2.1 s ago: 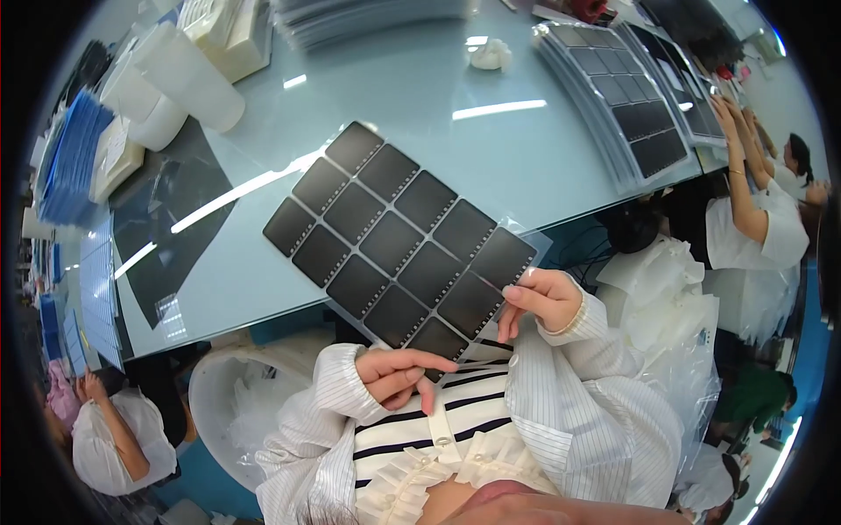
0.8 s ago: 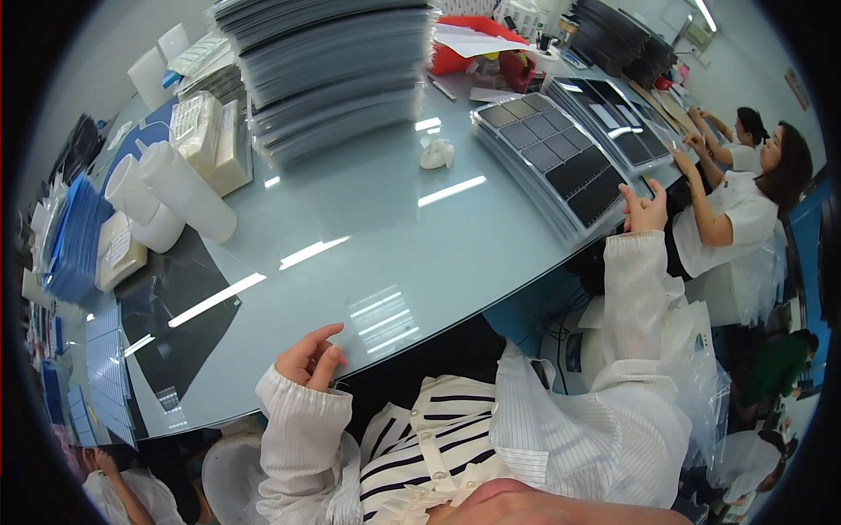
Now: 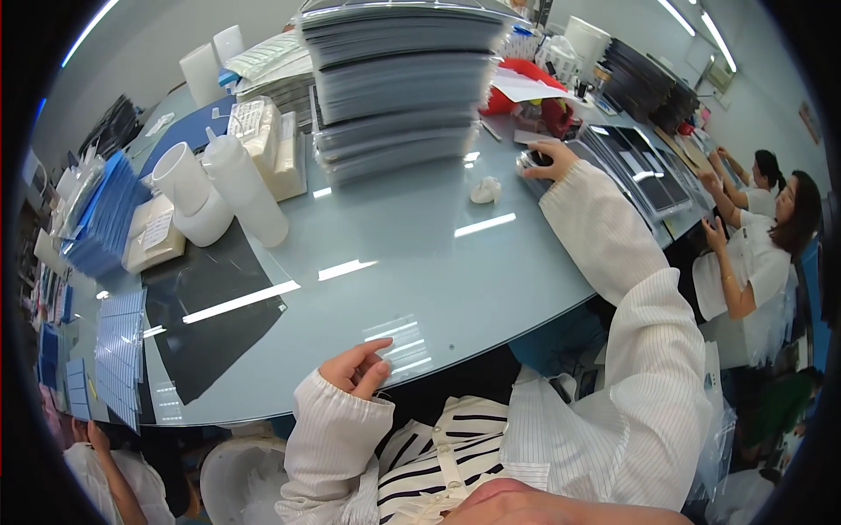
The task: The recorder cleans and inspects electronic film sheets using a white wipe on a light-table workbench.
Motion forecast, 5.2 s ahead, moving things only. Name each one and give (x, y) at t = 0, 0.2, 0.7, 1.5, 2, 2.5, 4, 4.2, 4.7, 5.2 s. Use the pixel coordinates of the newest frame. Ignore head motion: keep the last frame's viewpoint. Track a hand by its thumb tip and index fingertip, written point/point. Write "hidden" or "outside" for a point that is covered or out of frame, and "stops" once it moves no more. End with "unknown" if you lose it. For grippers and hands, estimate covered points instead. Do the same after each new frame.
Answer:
clear film sheet with black panels: (401, 7) (401, 7) (405, 10) (379, 225) (442, 354) (426, 353) (442, 347) (432, 350) (387, 370) (377, 369)
left hand: (386, 365)/(386, 345) (385, 364)/(388, 343) (386, 362)/(386, 342) (350, 351)/(367, 330) (359, 425)/(387, 410) (333, 368)/(349, 369) (372, 379)/(350, 395) (355, 377)/(341, 395) (304, 375)/(303, 401) (295, 372)/(296, 395)
right hand: (524, 176)/(530, 144) (528, 152)/(538, 122) (502, 22)/(492, 3) (500, 173)/(484, 145) (477, 262)/(463, 255) (473, 264)/(463, 233) (514, 300)/(514, 314) (510, 308)/(509, 321) (481, 334)/(483, 345) (473, 338)/(474, 345)

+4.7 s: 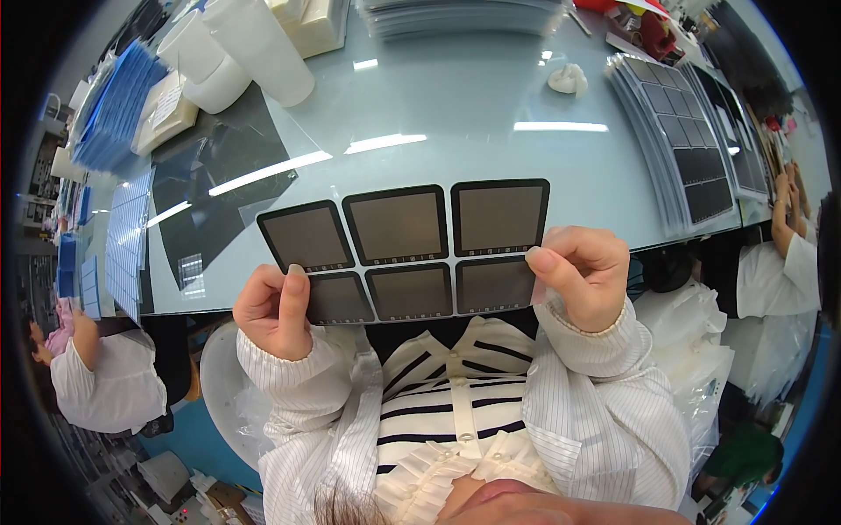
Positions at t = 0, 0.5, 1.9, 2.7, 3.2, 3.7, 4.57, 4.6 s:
clear film sheet with black panels: (405, 269) (394, 264) (392, 214) (443, 215) (464, 248) (471, 244) (494, 239) (493, 240)
left hand: (297, 268)/(292, 300) (286, 264)/(286, 291) (291, 282)/(294, 305) (332, 288)/(328, 314) (370, 332)/(345, 341) (372, 330)/(342, 342) (381, 307)/(364, 326) (379, 306)/(362, 325)
right hand: (536, 257)/(533, 271) (524, 260)/(523, 269) (551, 179)/(538, 171) (583, 177)/(575, 166) (606, 204)/(597, 198) (614, 197)/(598, 185) (657, 166)/(639, 139) (656, 167)/(639, 139)

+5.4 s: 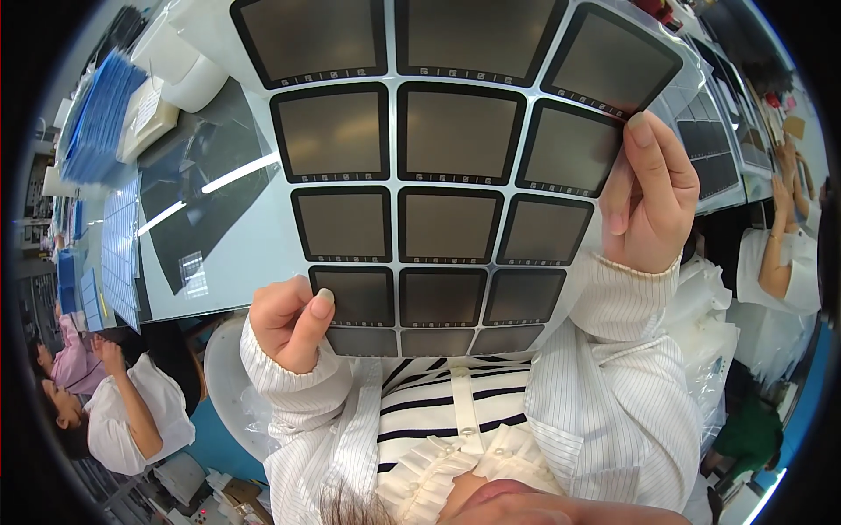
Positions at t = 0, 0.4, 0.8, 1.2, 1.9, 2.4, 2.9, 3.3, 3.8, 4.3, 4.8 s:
clear film sheet with black panels: (449, 220) (400, 209) (365, 195) (348, 192) (331, 217) (341, 259) (352, 280) (370, 278) (396, 267) (427, 192) (426, 211)
left hand: (329, 297)/(313, 324) (294, 291)/(292, 318) (268, 286)/(276, 310) (258, 283)/(271, 306) (244, 298)/(258, 311) (264, 352)/(280, 336) (285, 302)/(321, 290) (371, 271)/(421, 269) (289, 259)/(364, 237) (338, 288)/(311, 217) (348, 295)/(306, 239)
right hand: (640, 129)/(620, 99) (610, 95)/(586, 49) (577, 31)/(541, 10) (554, 11)/(522, 9) (545, 75)/(506, 33) (533, 101)/(489, 77) (485, 148)/(461, 142) (494, 149)/(472, 145) (514, 144)/(495, 142) (550, 94)/(511, 118) (530, 225)/(522, 172)

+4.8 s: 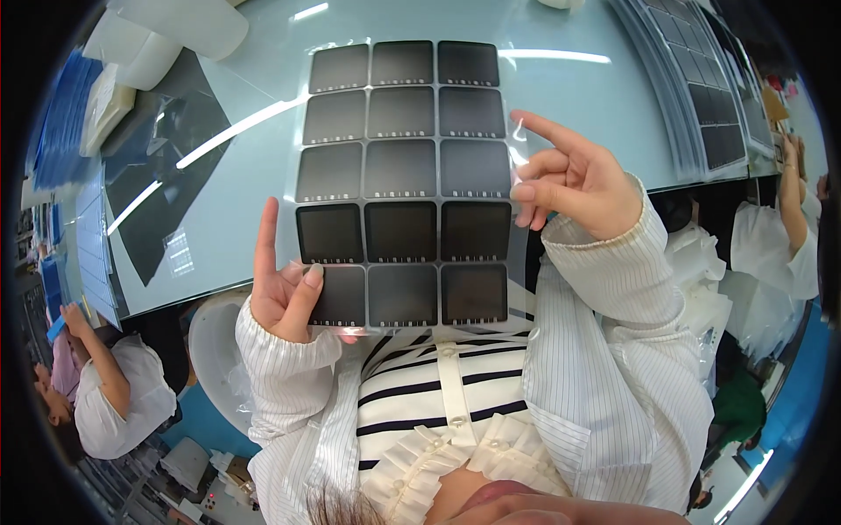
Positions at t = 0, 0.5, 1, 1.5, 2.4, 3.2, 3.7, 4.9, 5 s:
clear film sheet with black panels: (401, 171) (410, 175) (404, 166) (404, 167) (412, 143) (389, 140) (394, 168) (377, 100) (377, 101)
small black film panels: hidden hidden hidden hidden (439, 89) (335, 128) (375, 111) (411, 70) (410, 67)
left hand: (317, 273)/(269, 211) (289, 299)/(281, 247) (411, 272)/(418, 209) (412, 279)/(419, 222) (457, 104)/(401, 126) (321, 102)/(320, 136) (381, 109)/(362, 152) (431, 79)/(386, 106) (431, 80)/(385, 106)
right hand: (525, 186)/(514, 126) (522, 202)/(526, 142) (515, 204)/(519, 143) (523, 219)/(520, 149) (475, 87)/(468, 100) (466, 61)/(450, 63) (499, 244)/(468, 172) (444, 107)/(428, 95) (449, 107)/(433, 94)

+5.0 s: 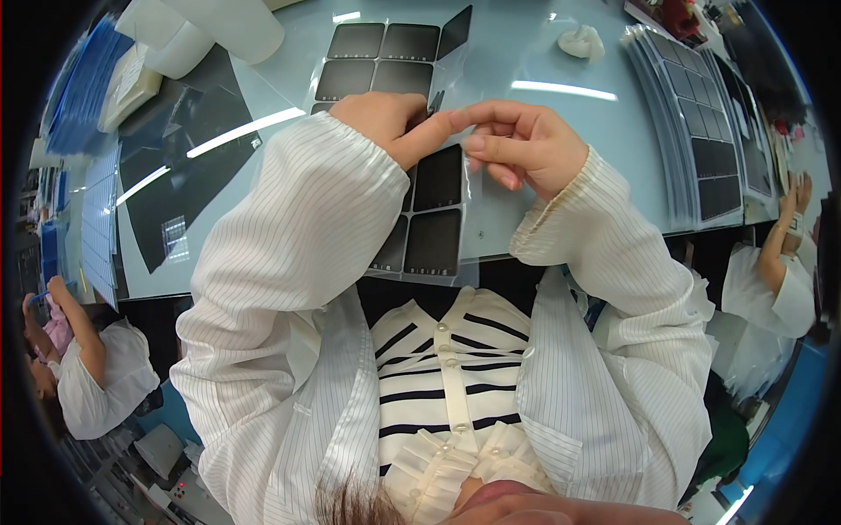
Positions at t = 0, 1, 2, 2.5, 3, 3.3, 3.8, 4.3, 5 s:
clear film sheet with black panels: (401, 131) (399, 134) (399, 135) (395, 122) (412, 125) (414, 129) (442, 178) (442, 178) (445, 190)
small black film panels: (435, 102) (431, 162) (457, 243) (370, 247) (257, 296) hidden hidden hidden hidden
left hand: (453, 118)/(406, 135) (453, 170)/(407, 197) (451, 245)/(404, 258) (345, 245)/(343, 245) (254, 288)/(268, 288) (296, 294)/(314, 286) (328, 298)/(368, 299) (341, 281)/(338, 230) (328, 294)/(320, 229)
right hand: (467, 147)/(453, 132) (449, 207)/(441, 216) (488, 229)/(479, 245) (478, 214)/(468, 233) (521, 198)/(523, 224) (524, 207)/(529, 232) (540, 285)/(543, 305) (541, 169)/(526, 126) (560, 141)/(533, 101)

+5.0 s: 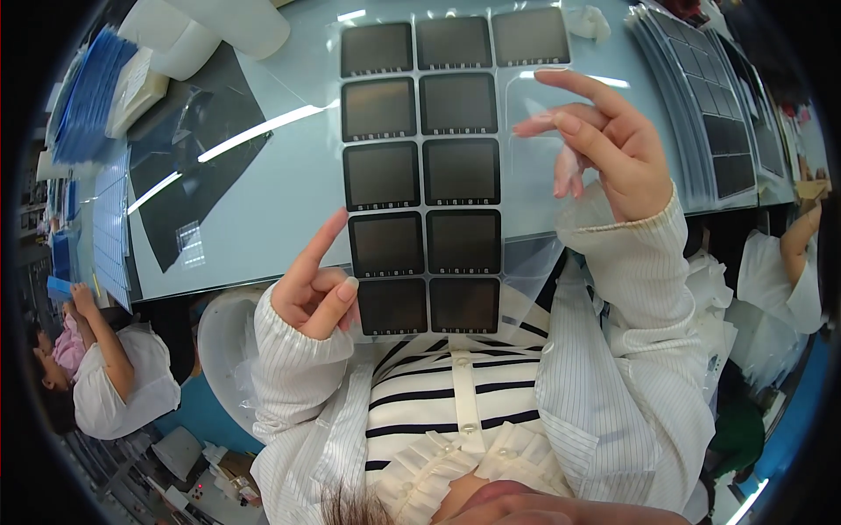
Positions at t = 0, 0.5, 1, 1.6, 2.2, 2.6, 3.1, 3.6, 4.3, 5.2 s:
clear film sheet with black panels: (461, 172) (469, 145) (492, 103) (502, 52) (454, 164) (435, 177) (406, 178) (344, 203) (209, 156) (158, 186)
left hand: (345, 284)/(335, 219) (341, 280)/(309, 212) (333, 265)/(303, 179) (310, 249)/(268, 152) (329, 288)/(330, 218) (322, 292)/(323, 226) (313, 291)/(316, 226) (266, 296)/(251, 249) (163, 225)/(158, 207) (244, 233)/(310, 189)
right hand: (574, 117)/(543, 80) (637, 98)/(610, 35) (661, 46)/(636, 3) outside (591, 90)/(547, 51) (569, 102)/(531, 66) (541, 101)/(507, 69) (469, 159)/(448, 102) unknown

